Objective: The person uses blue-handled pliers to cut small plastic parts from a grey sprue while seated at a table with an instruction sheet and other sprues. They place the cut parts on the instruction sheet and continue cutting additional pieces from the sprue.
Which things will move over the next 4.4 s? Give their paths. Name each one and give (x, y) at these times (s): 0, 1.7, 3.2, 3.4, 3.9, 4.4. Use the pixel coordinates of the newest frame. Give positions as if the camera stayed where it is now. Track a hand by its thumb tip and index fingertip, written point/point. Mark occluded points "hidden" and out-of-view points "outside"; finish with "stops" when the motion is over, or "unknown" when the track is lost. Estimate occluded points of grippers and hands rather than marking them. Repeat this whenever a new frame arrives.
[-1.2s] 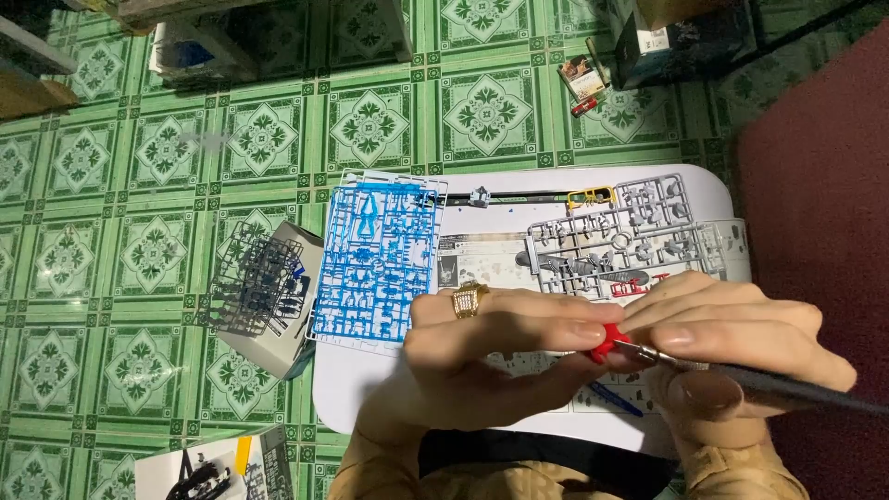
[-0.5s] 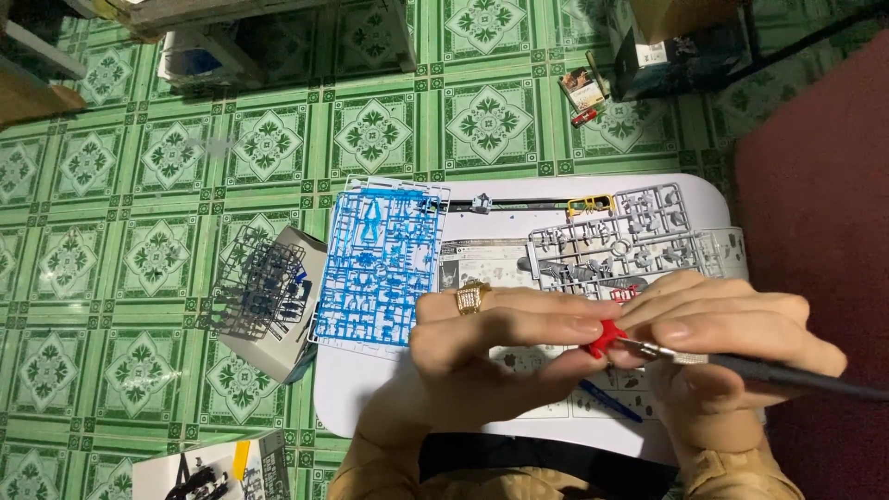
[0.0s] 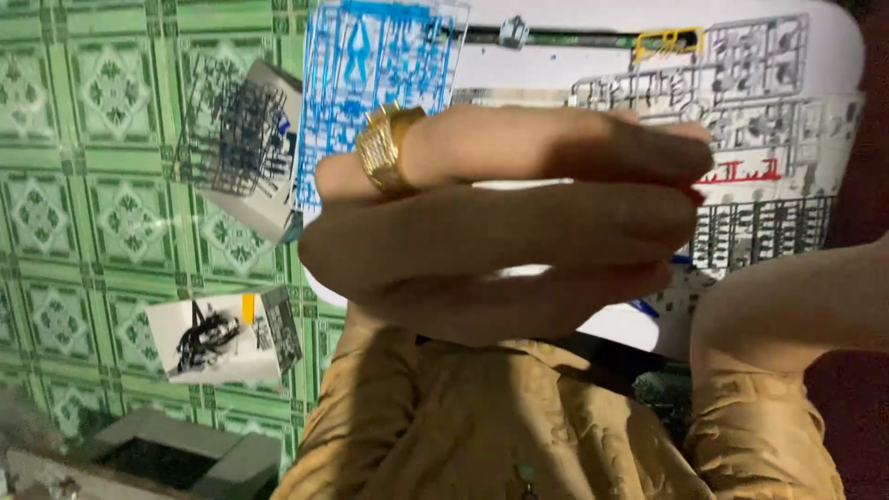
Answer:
blue-handled pliers: (619, 283) (619, 283) (601, 260) stops
left hand: (654, 234)/(643, 174) (524, 175)/(533, 158) (514, 263)/(504, 233) (515, 254)/(504, 221) (502, 233)/(492, 206) (491, 230)/(491, 207)
right hand: (765, 258)/(760, 247) (647, 202)/(635, 180) (577, 278)/(594, 235) (580, 272)/(592, 236) (582, 264)/(596, 234) (581, 263)/(598, 234)

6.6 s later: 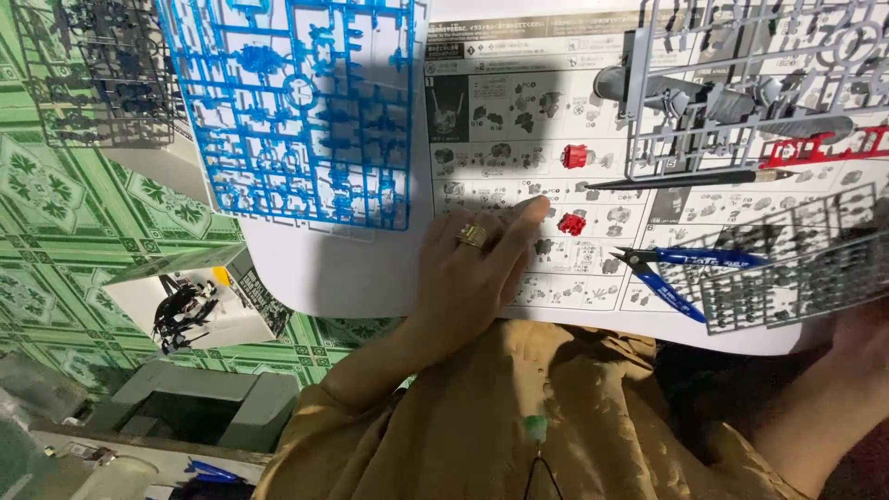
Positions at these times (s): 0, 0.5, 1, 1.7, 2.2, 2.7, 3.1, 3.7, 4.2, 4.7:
blue-handled pliers: (671, 269) (671, 269) (671, 269) (680, 293) (782, 325) (878, 394) (882, 346) outside outside (806, 387)
small dark grey sprue: hidden hidden (733, 288) (615, 294) (660, 341) (660, 336) (709, 298) (744, 307) (742, 308) (671, 346)
left hand: (528, 233)/(544, 202) (615, 241)/(608, 191) (551, 315)/(562, 281) (520, 380)/(560, 352) (541, 451)/(533, 436) (588, 491)/(639, 419) (571, 470)/(595, 449) (587, 497)/(588, 477) (565, 450)/(578, 412) (541, 370)/(539, 374)

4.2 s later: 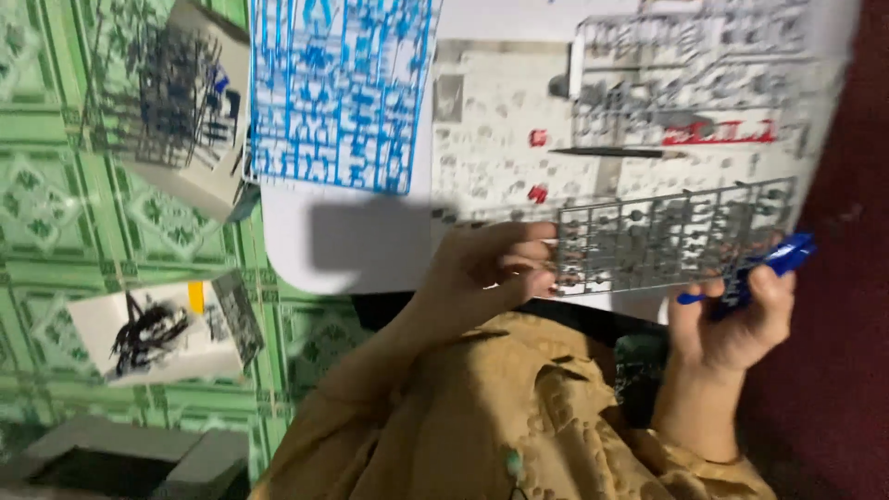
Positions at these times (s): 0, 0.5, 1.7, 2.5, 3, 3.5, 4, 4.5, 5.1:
blue-handled pliers: (778, 258) (732, 328) (733, 314) (722, 307) (716, 286) (719, 279) (715, 275) (708, 269) (697, 265)
small dark grey sprue: (667, 242) (615, 304) (614, 308) (612, 293) (619, 287) (607, 281) (606, 278) (601, 270) (594, 267)
left hand: (544, 277)/(551, 253) (521, 285)/(519, 296) (531, 275)/(535, 282) (539, 258)/(540, 268) (542, 257)/(556, 244) (545, 255)/(532, 270) (538, 255)/(541, 241) (540, 239)/(537, 250) (536, 235)/(532, 253)
right hand: (750, 271)/(752, 246) (685, 338)/(708, 319) (684, 324)/(703, 304) (672, 308)/(685, 295) (672, 295)/(680, 283) (673, 284)/(685, 287) (668, 281)/(681, 294) (663, 275)/(687, 297) (654, 270)/(672, 281)

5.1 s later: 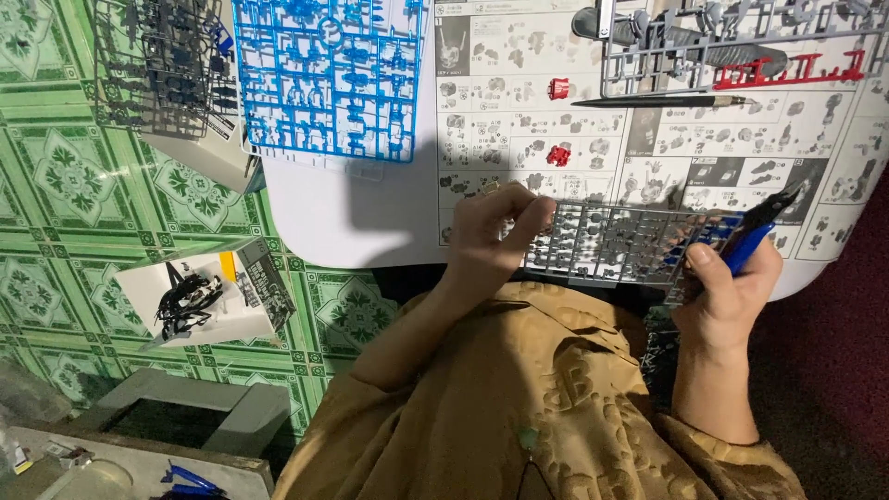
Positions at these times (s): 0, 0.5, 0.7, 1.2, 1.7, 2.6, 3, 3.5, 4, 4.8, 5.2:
blue-handled pliers: (747, 236) (744, 225) (745, 223) (743, 220) (736, 218) (732, 215) (731, 215) (731, 214) (734, 215) (780, 233) outside
small dark grey sprue: (620, 242) (621, 235) (622, 232) (622, 230) (617, 227) (617, 224) (617, 224) (616, 224) (616, 226) (653, 245) (759, 284)
left hand: (549, 209)/(545, 229) (550, 201)/(552, 210) (554, 201)/(558, 198) (552, 203)/(554, 195) (553, 195)/(558, 197) (555, 196)/(558, 196) (555, 198)/(556, 191) (552, 199)/(554, 190) (551, 199)/(552, 194) (577, 214)/(578, 218) (657, 279)/(667, 248)
right hand: (692, 242)/(714, 255) (690, 233)/(709, 248) (693, 230)/(714, 248) (692, 228)/(710, 246) (688, 228)/(705, 243) (684, 223)/(702, 238) (684, 223)/(701, 234) (685, 223)/(701, 236) (684, 225)/(701, 238) (722, 240)/(732, 240) (845, 288)/(881, 256)

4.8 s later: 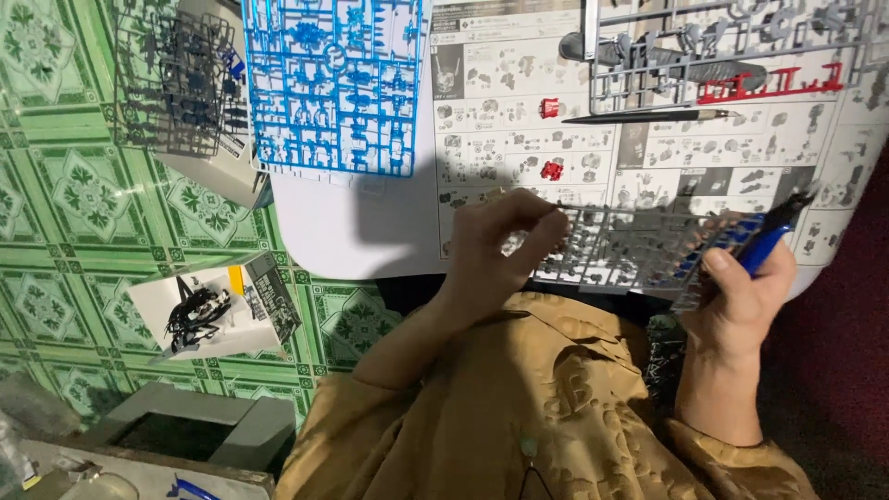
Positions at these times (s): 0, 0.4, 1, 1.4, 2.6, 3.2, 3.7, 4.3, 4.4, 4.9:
blue-handled pliers: (765, 239) outside outside outside outside outside outside outside outside outside
small dark grey sprue: (642, 251) (739, 286) (885, 484) (871, 492) (877, 458) (882, 453) outside (876, 461) (866, 453) (717, 306)
left hand: (565, 222)/(567, 226) (635, 280)/(642, 250) outside/(711, 499) outside outside outside outside outside outside/(788, 455) (609, 332)/(620, 260)
right hand: (710, 246)/(721, 246) (827, 290)/(862, 259) outside outside outside outside outside outside outside (822, 276)/(815, 254)

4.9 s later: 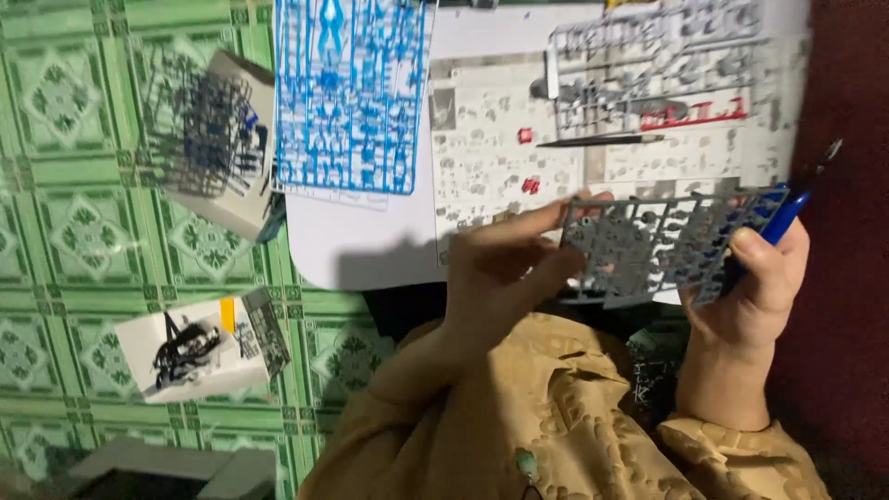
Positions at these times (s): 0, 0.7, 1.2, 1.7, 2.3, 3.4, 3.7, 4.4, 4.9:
blue-handled pliers: (783, 212) (694, 205) (694, 204) (682, 216) (683, 214) (687, 238) (685, 235) (708, 215) (745, 219)
small dark grey sprue: (660, 249) (601, 227) (601, 223) (588, 234) (588, 231) (589, 249) (587, 246) (597, 234) (628, 229)
left hand: (579, 258)/(583, 205) (528, 228)/(528, 200) (531, 227)/(529, 193) (521, 233)/(521, 204) (520, 229)/(520, 200) (520, 226)/(520, 219) (518, 222)/(519, 224) (503, 192)/(500, 181) (509, 176)/(507, 170)
right hand: (734, 230)/(728, 217) (654, 219)/(671, 236) (655, 221)/(661, 223) (643, 230)/(659, 238) (643, 227)/(656, 231) (644, 247)/(658, 243) (642, 245)/(657, 245) (666, 222)/(677, 219) (700, 224)/(716, 215)

